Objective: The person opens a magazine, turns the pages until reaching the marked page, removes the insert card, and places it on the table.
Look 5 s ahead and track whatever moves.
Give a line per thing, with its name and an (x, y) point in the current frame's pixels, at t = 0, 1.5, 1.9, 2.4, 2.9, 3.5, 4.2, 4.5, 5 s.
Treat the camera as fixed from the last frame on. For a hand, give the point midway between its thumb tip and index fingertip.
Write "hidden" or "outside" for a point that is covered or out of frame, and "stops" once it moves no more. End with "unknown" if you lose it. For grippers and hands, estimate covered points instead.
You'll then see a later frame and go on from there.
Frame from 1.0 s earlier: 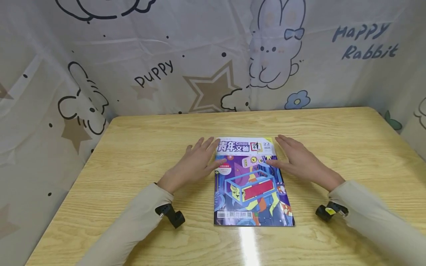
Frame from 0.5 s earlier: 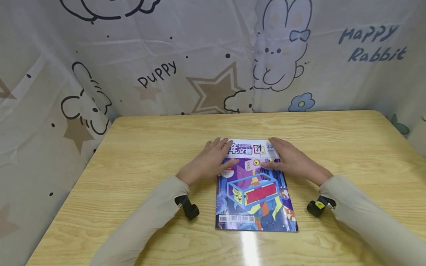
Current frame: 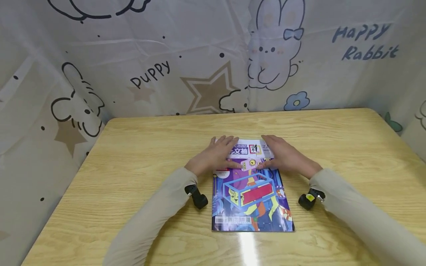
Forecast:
colorful magazine: (249, 183) (247, 182) (247, 182) (247, 182) (247, 183) (243, 184) (232, 185) (222, 185) (215, 184)
left hand: (240, 151) (239, 151) (239, 149) (233, 138) (229, 147) (222, 161) (220, 163) (216, 167) (213, 173)
right hand: (258, 150) (258, 141) (274, 129) (265, 140) (258, 148) stops

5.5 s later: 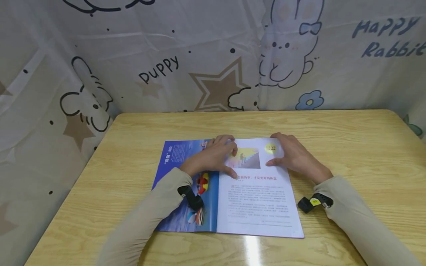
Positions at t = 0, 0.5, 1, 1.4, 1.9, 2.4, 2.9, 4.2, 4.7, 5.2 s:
left hand: (235, 166) (239, 156) (242, 156) (243, 151) (244, 150) (243, 147) (242, 141) (236, 150) (230, 156) (223, 164)
right hand: (267, 150) (267, 150) (270, 142) (271, 142) (272, 142) (273, 133) (280, 133) (269, 145) stops

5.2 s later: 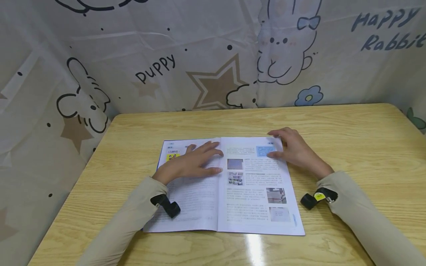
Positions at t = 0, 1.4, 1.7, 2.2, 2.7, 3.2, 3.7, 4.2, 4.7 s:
left hand: (222, 162) (238, 169) unknown
right hand: (267, 144) (270, 145) (273, 146) (273, 147) (277, 143) (272, 143) (273, 139) (283, 128) (274, 139)

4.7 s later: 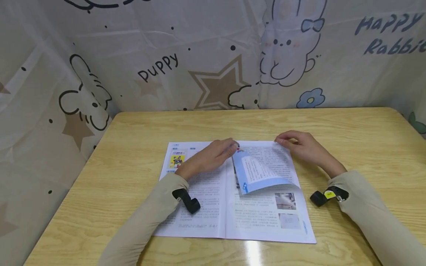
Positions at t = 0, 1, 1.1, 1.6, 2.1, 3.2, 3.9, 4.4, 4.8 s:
left hand: (236, 149) (232, 167) (231, 167) (226, 173) (227, 170) (241, 155) (242, 144) stops
right hand: (276, 141) (275, 145) (275, 145) (275, 147) (275, 146) (276, 142) (275, 141) (280, 134) (284, 131)

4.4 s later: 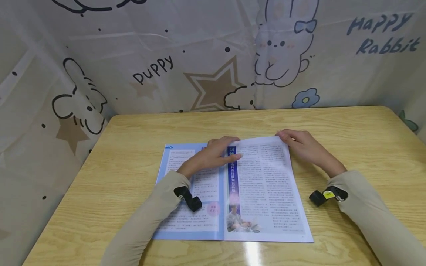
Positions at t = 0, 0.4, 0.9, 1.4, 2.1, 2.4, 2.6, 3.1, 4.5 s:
left hand: (239, 147) (238, 147) (237, 144) (236, 144) (230, 143) (231, 149) (232, 152) (233, 159) (219, 170)
right hand: (276, 134) (279, 131) (279, 132) (277, 137) (272, 140) (269, 146) stops

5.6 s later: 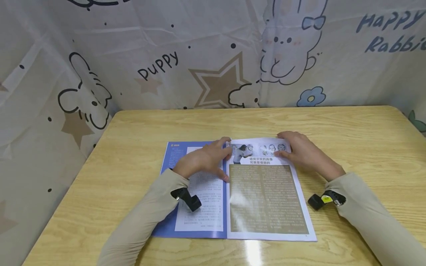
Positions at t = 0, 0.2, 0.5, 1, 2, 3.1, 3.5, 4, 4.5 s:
left hand: (228, 170) (233, 161) (234, 156) (235, 155) (235, 155) (237, 151) (237, 155) (237, 161) (231, 166)
right hand: (274, 144) (277, 142) (278, 142) (279, 142) (281, 133) (277, 145) stops

